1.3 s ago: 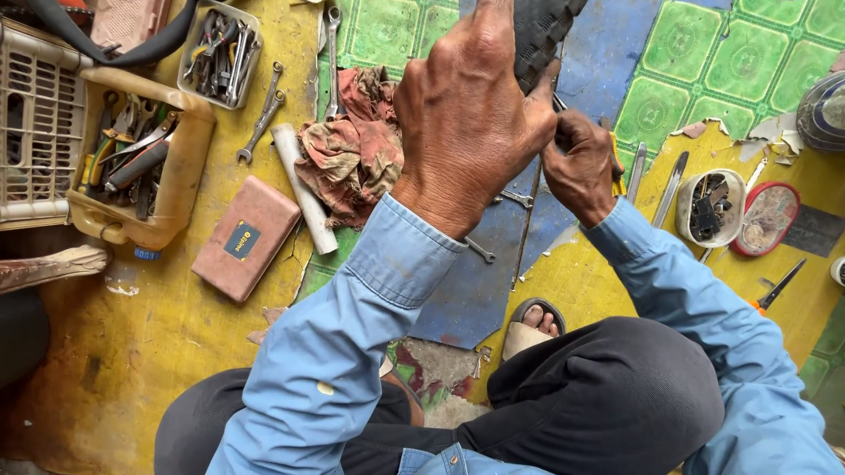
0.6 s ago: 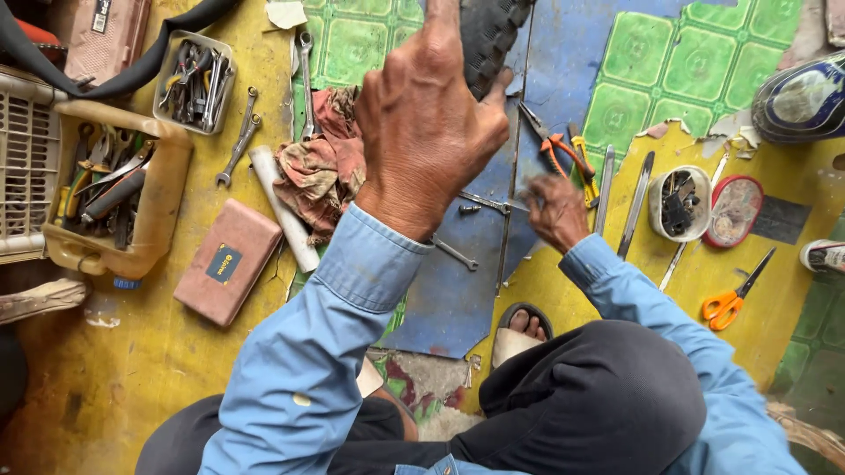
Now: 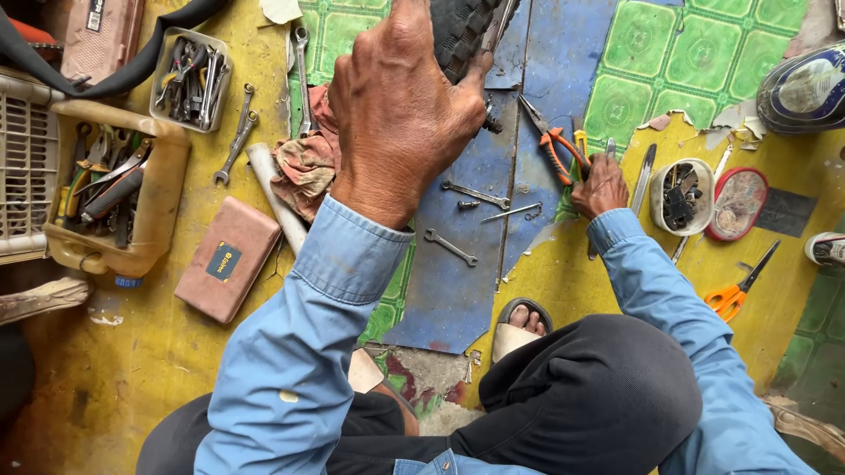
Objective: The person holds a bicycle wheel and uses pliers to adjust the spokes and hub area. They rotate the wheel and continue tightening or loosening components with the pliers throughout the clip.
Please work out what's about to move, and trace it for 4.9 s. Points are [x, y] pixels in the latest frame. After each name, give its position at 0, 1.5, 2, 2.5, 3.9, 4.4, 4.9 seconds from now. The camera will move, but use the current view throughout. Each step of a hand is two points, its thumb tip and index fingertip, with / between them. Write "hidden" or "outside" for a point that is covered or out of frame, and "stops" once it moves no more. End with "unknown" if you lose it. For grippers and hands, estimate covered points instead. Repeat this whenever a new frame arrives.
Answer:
bicycle wheel with knobby black tire: [465, 46] [518, 43] [534, 45] [525, 48] [489, 42] [492, 31] [486, 40]
yellow utility knife: [581, 148] [548, 136] [549, 148] [541, 145] [528, 136] [588, 114] [524, 144]
left hand: [482, 50]/outside [527, 54]/[488, 15] [539, 62]/[504, 26] [533, 62]/[499, 23] [508, 51]/[464, 18] [510, 42]/[467, 19] [512, 33]/[467, 19]
right hand: [577, 176]/[589, 156] [564, 150]/[574, 139] [562, 156]/[565, 143] [547, 152]/[544, 142] [552, 149]/[541, 143] [598, 140]/[573, 152] [557, 156]/[551, 149]

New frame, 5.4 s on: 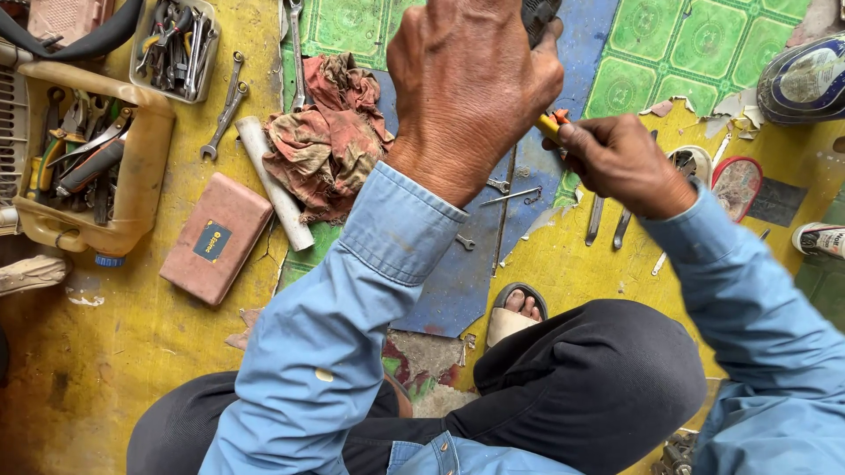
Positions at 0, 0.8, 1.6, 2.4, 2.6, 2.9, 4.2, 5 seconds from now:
bicycle wheel with knobby black tire: [536, 18] [568, 30] [537, 28] [503, 8] stops
yellow utility knife: [549, 127] [586, 141] [705, 76] [603, 108] stops
left hand: [551, 24]/outside [575, 48]/[541, 0] [550, 30]/[510, 0] [524, 23]/outside [526, 19]/outside [530, 16]/outside [537, 12]/outside [525, 8]/[475, 3]
right hand: [562, 129]/[556, 149] [581, 117]/[569, 144] [694, 99]/[663, 81] [565, 91]/[581, 66] [532, 112]/[545, 94] [502, 117]/[525, 82] [473, 126]/[480, 123] [478, 151]/[482, 148]

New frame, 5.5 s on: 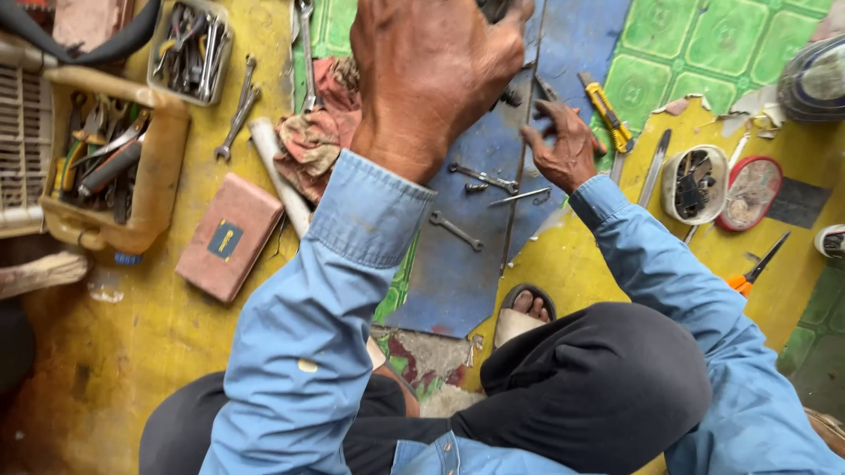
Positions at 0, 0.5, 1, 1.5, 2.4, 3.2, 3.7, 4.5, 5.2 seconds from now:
bicycle wheel with knobby black tire: [492, 11] [494, 6] [503, 2] outside outside [547, 2] [548, 4] [504, 82] [519, 82]
orange-handled needle-nose pliers: [548, 95] [548, 95] [566, 118] [599, 104] [614, 74] [599, 85] [549, 130] [542, 189] [540, 170]
left hand: [529, 4]/outside [525, 8]/outside [523, 21]/outside [537, 15]/outside [564, 16]/outside [562, 14]/outside [560, 16]/outside outside/[496, 13] outside/[516, 14]
right hand: [509, 123]/[521, 94] [483, 104]/[484, 106] [541, 146]/[575, 105] [588, 106]/[597, 103] [625, 75]/[646, 33] [602, 75]/[648, 65] [563, 125]/[580, 126] [526, 192]/[537, 218] [535, 168]/[556, 204]

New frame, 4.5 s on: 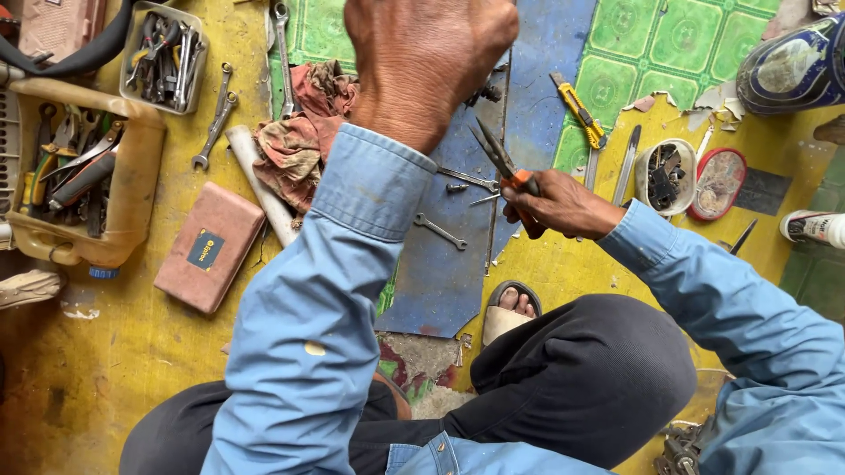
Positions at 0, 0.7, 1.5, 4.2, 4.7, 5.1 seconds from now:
bicycle wheel with knobby black tire: [478, 82] [492, 81] [520, 64] hidden hidden hidden
orange-handled needle-nose pliers: [518, 178] [526, 156] [526, 177] [518, 140] [527, 139] [583, 109]
left hand: outside/[467, 15] outside/[486, 15] [533, 10]/[520, 19] unknown
right hand: [506, 191]/[518, 216] [513, 166]/[535, 201] [505, 178]/[513, 200] [515, 141]/[530, 150] [529, 135]/[539, 133] [573, 119]/[581, 133]

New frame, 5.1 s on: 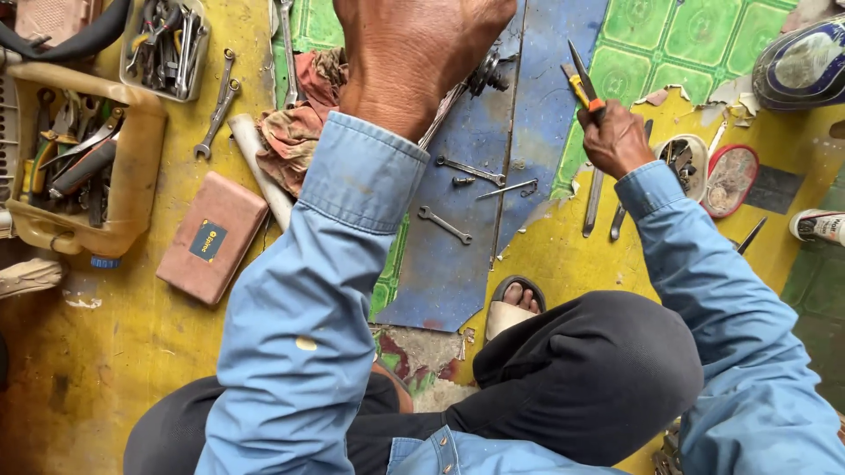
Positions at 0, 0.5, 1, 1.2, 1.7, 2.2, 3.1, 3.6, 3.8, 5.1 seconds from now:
bicycle wheel with knobby black tire: hidden [457, 26] [455, 22] [450, 20] [464, 13] [484, 11] [562, 46] [567, 49] [570, 48] [543, 37]
orange-handled needle-nose pliers: [593, 102] [548, 111] [546, 105] [559, 126] [564, 106] [557, 92] hidden hidden hidden [575, 153]
right hand: [583, 111]/[590, 126] [541, 124]/[549, 124] [536, 115]/[549, 123] [544, 132]/[549, 148] [570, 116]/[575, 80] [563, 101]/[568, 61] [583, 45]/[578, 29] [607, 59]/[595, 44] [595, 59]/[569, 35] [549, 163]/[567, 183]

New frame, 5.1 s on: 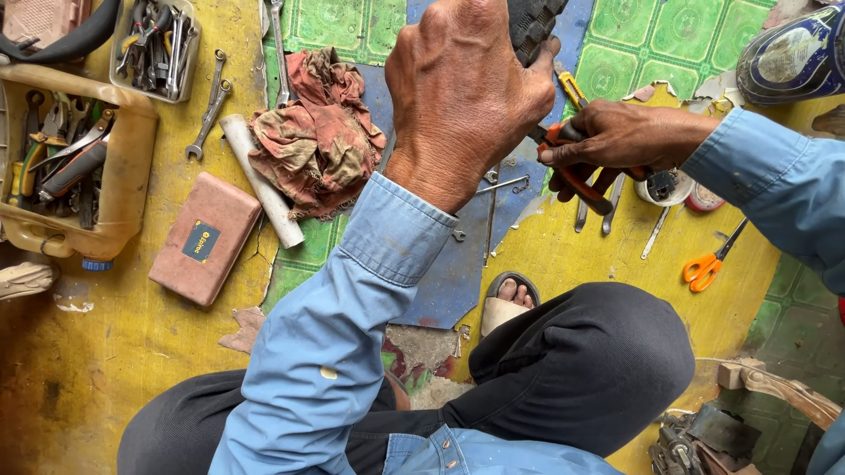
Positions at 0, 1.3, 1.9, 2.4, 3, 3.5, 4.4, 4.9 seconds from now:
bicycle wheel with knobby black tire: [531, 32] [539, 32] [545, 32] [507, 20] [494, 19] [492, 18] [452, 21] [443, 22]
orange-handled needle-nose pliers: [565, 148] [575, 146] [568, 147] [546, 147] [540, 144] [542, 141] [603, 78] [543, 80]
left hand: [550, 39]/outside [561, 43]/[515, 7] [567, 35]/[519, 2] [532, 21]/outside [525, 21]/outside [524, 22]/outside [488, 17]/outside [473, 7]/outside
right hand: [540, 158]/[559, 178] [549, 147]/[587, 166] [549, 160]/[582, 174] [537, 160]/[552, 183] [529, 153]/[535, 179] [532, 146]/[526, 176] [597, 102]/[594, 100] [562, 86]/[550, 55]

